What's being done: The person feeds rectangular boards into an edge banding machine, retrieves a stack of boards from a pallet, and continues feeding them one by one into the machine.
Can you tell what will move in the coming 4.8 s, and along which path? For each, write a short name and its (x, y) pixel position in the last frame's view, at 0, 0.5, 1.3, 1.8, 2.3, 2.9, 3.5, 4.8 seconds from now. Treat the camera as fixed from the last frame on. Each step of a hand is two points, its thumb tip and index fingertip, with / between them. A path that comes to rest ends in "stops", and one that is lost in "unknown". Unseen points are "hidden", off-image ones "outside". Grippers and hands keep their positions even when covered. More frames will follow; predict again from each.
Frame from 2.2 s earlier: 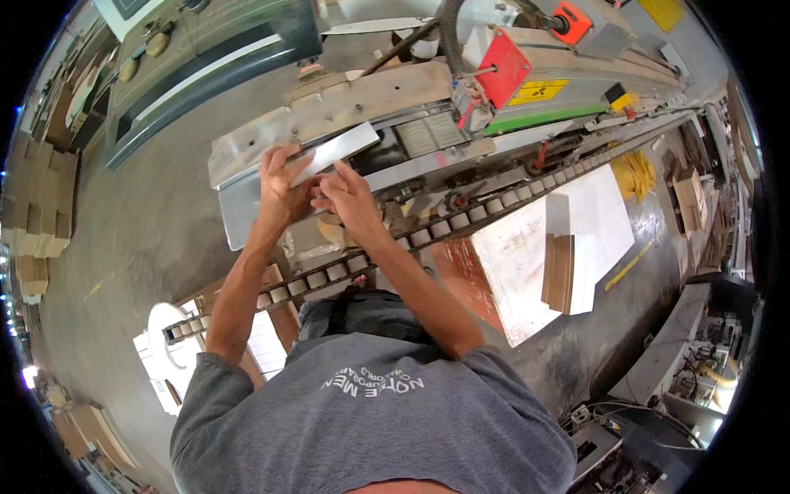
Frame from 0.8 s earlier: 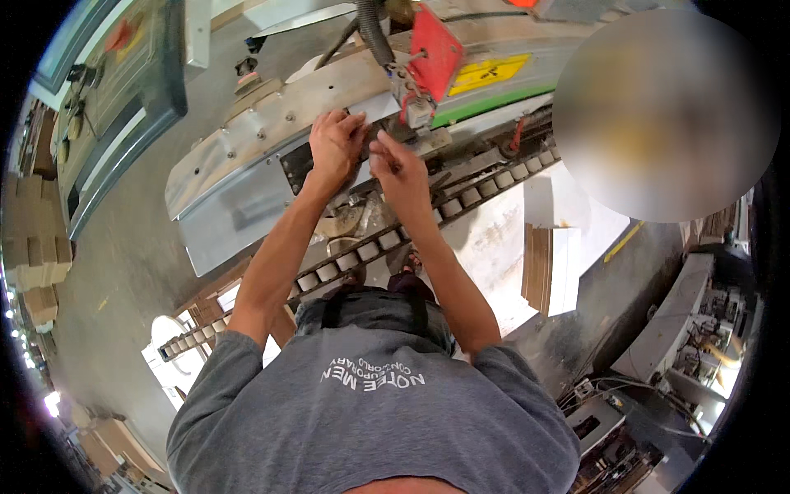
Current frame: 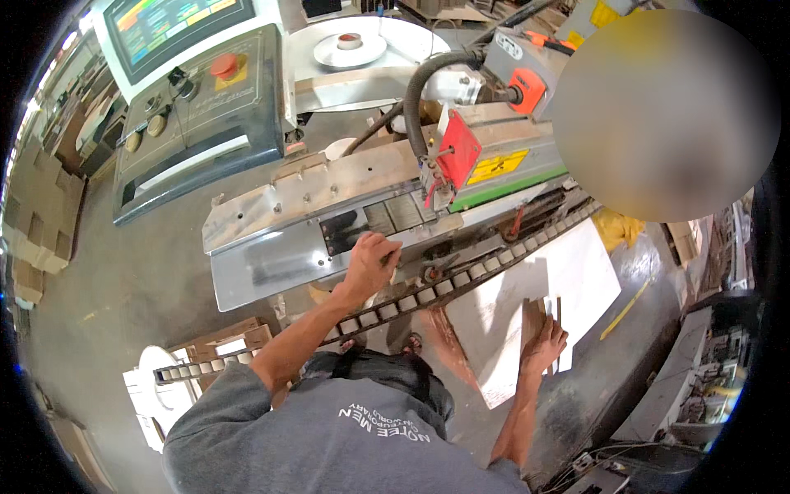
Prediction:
white rectangular board: (551, 331) (396, 259) (312, 222) (375, 199) (414, 187) hidden hidden hidden
white rectangular board: hidden (566, 332) (566, 332) (566, 332) (566, 332) (586, 312) (358, 239) (373, 202)
left hand: (397, 253)/(397, 247) (379, 294)/(378, 260) (284, 245)/(281, 233) (346, 223)/(342, 213) (397, 200)/(395, 191) (414, 255)/(418, 242) (333, 266)/(335, 246) (343, 225)/(340, 213)
right hand: (544, 329)/(551, 315) (419, 267)/(418, 263) (310, 245)/(317, 235) (372, 221)/(374, 216) (476, 272)/(486, 253) (568, 319)/(587, 311) (367, 268)/(373, 249) (370, 219)/(373, 222)

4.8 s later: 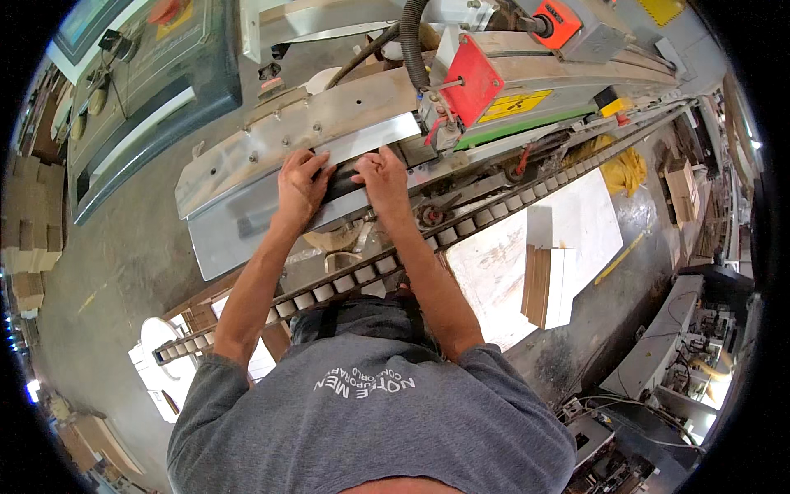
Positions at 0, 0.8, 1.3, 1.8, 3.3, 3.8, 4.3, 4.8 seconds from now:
white rectangular board: (557, 288) (553, 283) (510, 315) (299, 184) (374, 136) hidden hidden hidden
white rectangular board: hidden hidden (568, 290) (568, 290) (568, 290) (568, 290) (565, 288) (427, 220)
left hand: (330, 168)/(326, 155) (411, 169)/(413, 157) (442, 260)/(453, 218) (284, 214)/(281, 189) (350, 160)/(344, 144) (393, 142)/(392, 126) (411, 197)/(412, 182) (395, 262)/(397, 226)
right hand: (361, 160)/(365, 164) (537, 282)/(563, 268) (530, 268)/(534, 266) (306, 212)/(317, 190) (381, 153)/(388, 141) (523, 238)/(536, 219) (561, 284)/(575, 277) (438, 227)/(432, 210)

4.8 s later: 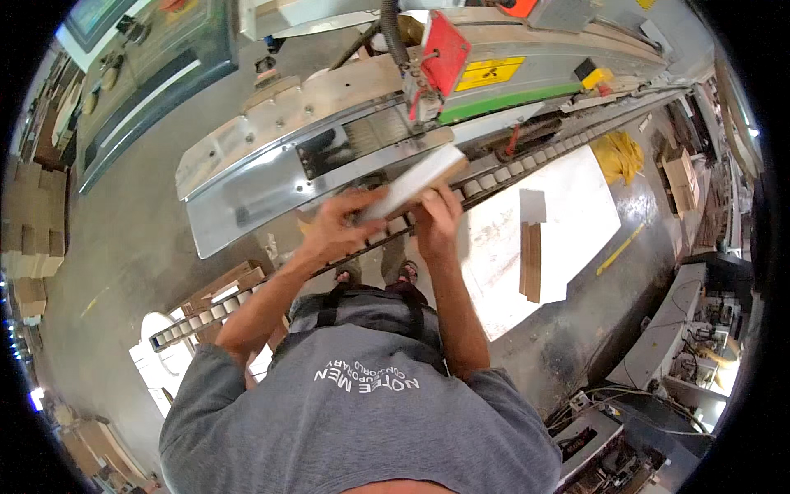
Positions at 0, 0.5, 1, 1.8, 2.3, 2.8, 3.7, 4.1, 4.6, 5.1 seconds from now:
white rectangular board: (411, 185) (273, 162) (269, 160) (366, 115) hidden hidden hidden hidden hidden hidden
white rectangular board: (552, 262) (552, 262) (552, 262) (552, 262) (547, 255) (543, 249) (273, 156) (277, 153) (342, 121) (391, 105)
left hand: (383, 229)/(383, 195) (252, 192)/(247, 174) (242, 194)/(234, 179) (347, 138)/(342, 127) (369, 133)/(369, 120) (388, 182)/(386, 160) (246, 190)/(241, 173) (250, 186)/(245, 171) (310, 154)/(306, 142) (381, 120)/(380, 111)
right hand: (423, 194)/(417, 179) (270, 194)/(294, 167) (266, 186)/(286, 164) (373, 139)/(379, 130) (527, 247)/(551, 231) (541, 254)/(551, 243) (275, 178)/(290, 162) (279, 173)/(289, 164) (345, 140)/(350, 137) (450, 178)/(458, 158)

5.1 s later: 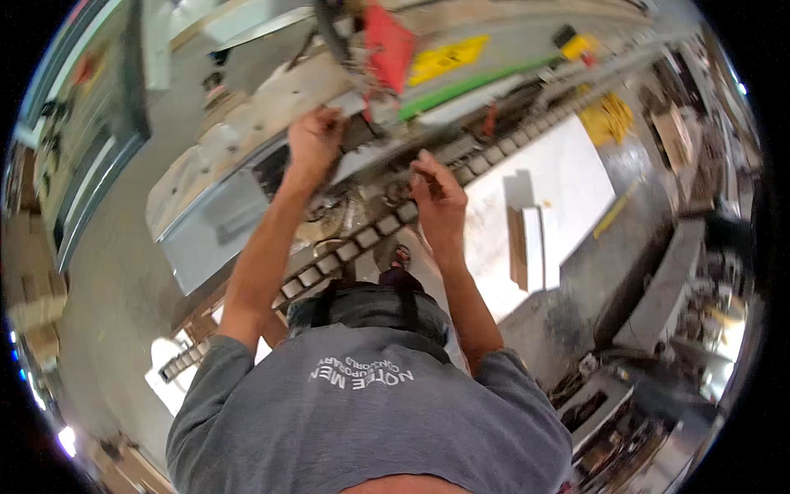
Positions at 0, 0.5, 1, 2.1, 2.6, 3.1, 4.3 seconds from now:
white rectangular board: (551, 247) (547, 241) (394, 196) (229, 185) (257, 159) (314, 122) hidden
white rectangular board: hidden hidden (535, 248) (535, 248) (535, 248) (535, 248) (433, 225)
left hand: (337, 120)/(334, 111) (326, 149)/(326, 135) (365, 244)/(363, 207) (207, 223)/(201, 211) (235, 196)/(229, 183) (298, 152)/(293, 140) (384, 253)/(382, 208)
right hand: (417, 177)/(424, 154) (539, 239)/(556, 224) (412, 201)/(406, 186) (228, 210)/(240, 196) (261, 181)/(270, 177) (331, 137)/(338, 124) (458, 224)/(463, 218)

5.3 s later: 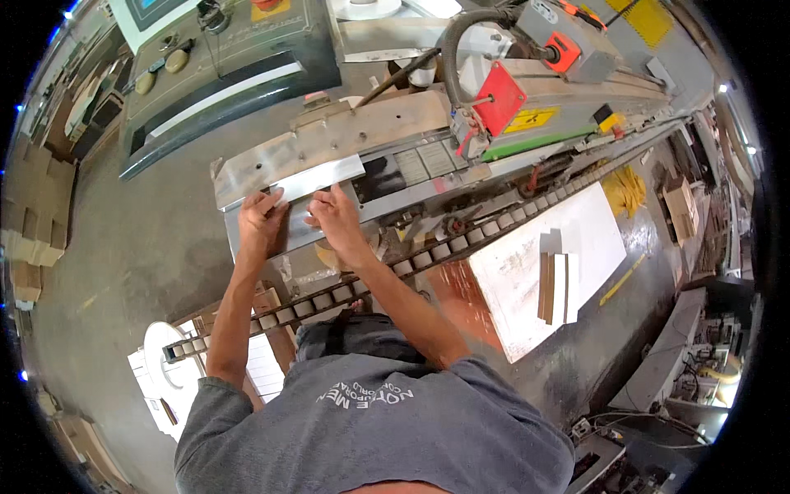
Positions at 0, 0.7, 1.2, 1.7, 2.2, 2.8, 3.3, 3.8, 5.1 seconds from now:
white rectangular board: (316, 178) (398, 152) (427, 146) hidden hidden hidden hidden hidden hidden
white rectangular board: (573, 288) (573, 288) (573, 288) (569, 282) (521, 246) (328, 182) (328, 175) (392, 153) hidden
white rectangular board: hidden hidden hidden hidden hidden (563, 288) (563, 288) (563, 288) (546, 277)
left hand: (284, 206)/(280, 191) (361, 178)/(360, 166) (410, 162)/(407, 150) (427, 163)/(424, 153) (467, 257)/(469, 221) (306, 208)/(305, 187) (293, 203)/(291, 191) (356, 177)/(354, 168) (446, 216)/(448, 191)
right hand: (315, 201)/(321, 193) (401, 165)/(402, 172) (433, 194)/(438, 174) (559, 281)/(577, 274) (534, 250)/(529, 240) (329, 208)/(344, 189) (325, 199)/(341, 183) (389, 171)/(396, 161) (555, 274)/(565, 264)

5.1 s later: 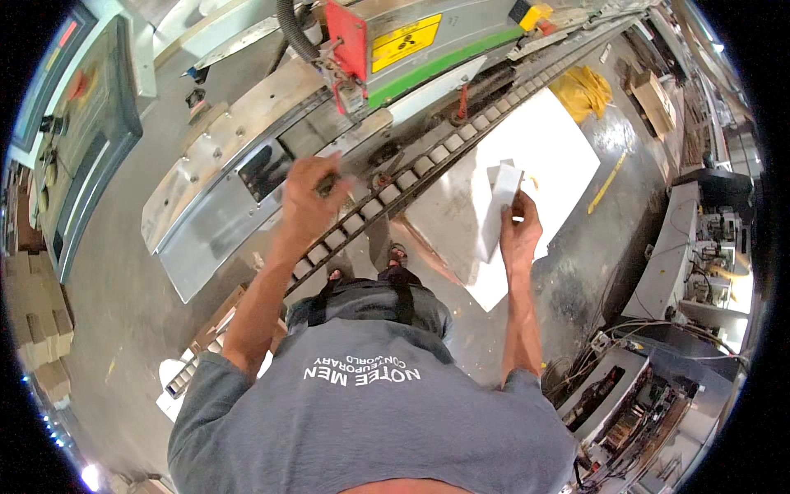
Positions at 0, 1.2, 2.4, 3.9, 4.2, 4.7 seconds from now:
white rectangular board: (499, 212) (227, 183) hidden hidden hidden hidden
white rectangular board: hidden hidden (514, 214) (226, 183) (235, 169) (301, 122)
left hand: (347, 183)/(339, 156) (211, 221)/(200, 208) (307, 131)/(301, 118) (209, 224)/(200, 212) (215, 209)/(208, 197) (270, 159)/(265, 145)
right hand: (507, 208)/(518, 193) (231, 204)/(237, 198) (506, 181)/(518, 167) (227, 211)/(231, 198) (239, 192)/(243, 183) (303, 134)/(308, 141)

